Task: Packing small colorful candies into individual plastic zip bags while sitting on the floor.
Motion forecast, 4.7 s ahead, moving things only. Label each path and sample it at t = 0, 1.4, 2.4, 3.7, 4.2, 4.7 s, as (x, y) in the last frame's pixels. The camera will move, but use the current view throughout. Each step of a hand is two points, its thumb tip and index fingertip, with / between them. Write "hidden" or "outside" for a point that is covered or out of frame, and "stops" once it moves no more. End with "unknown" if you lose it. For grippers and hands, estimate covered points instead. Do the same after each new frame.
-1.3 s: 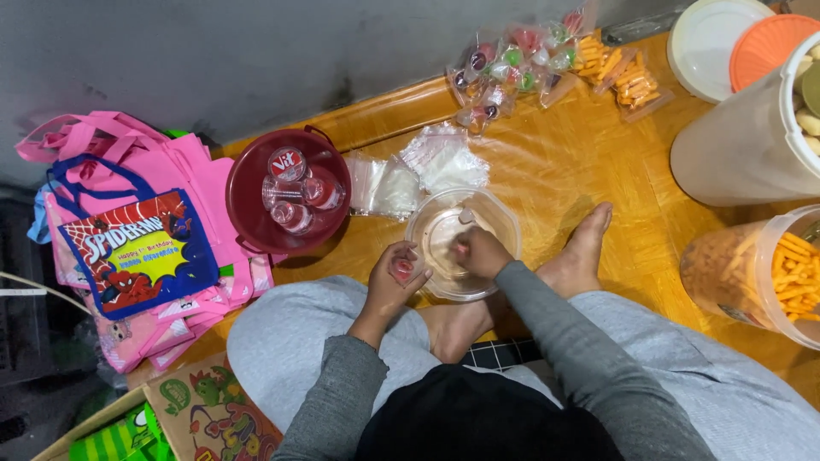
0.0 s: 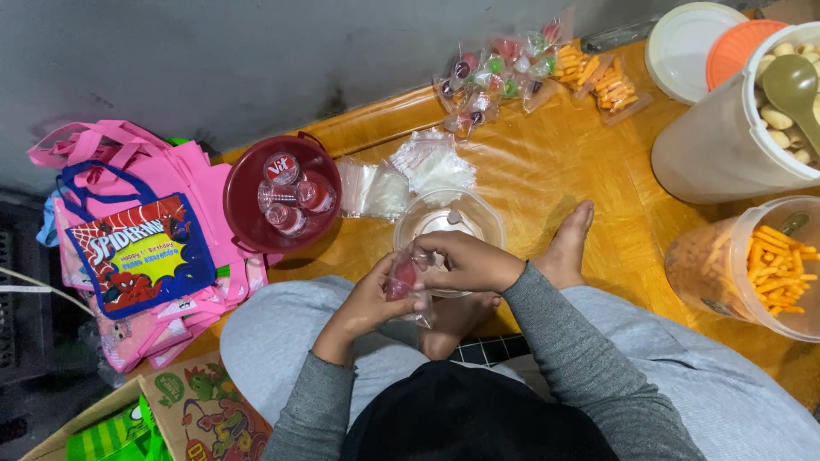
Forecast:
small clear zip bag with red candy: (407, 284) (420, 291) (413, 257) (403, 266) (414, 251) (457, 111)
left hand: (425, 308)/(416, 252) (417, 280)/(414, 253) (385, 255)/(382, 248) (385, 257)/(390, 256) (391, 254)/(393, 254) (374, 246)/(377, 239)
right hand: (415, 283)/(419, 267) (429, 273)/(419, 260) (429, 244)/(432, 243) (417, 251)/(422, 250) (443, 254)/(438, 218) (518, 130)/(535, 98)

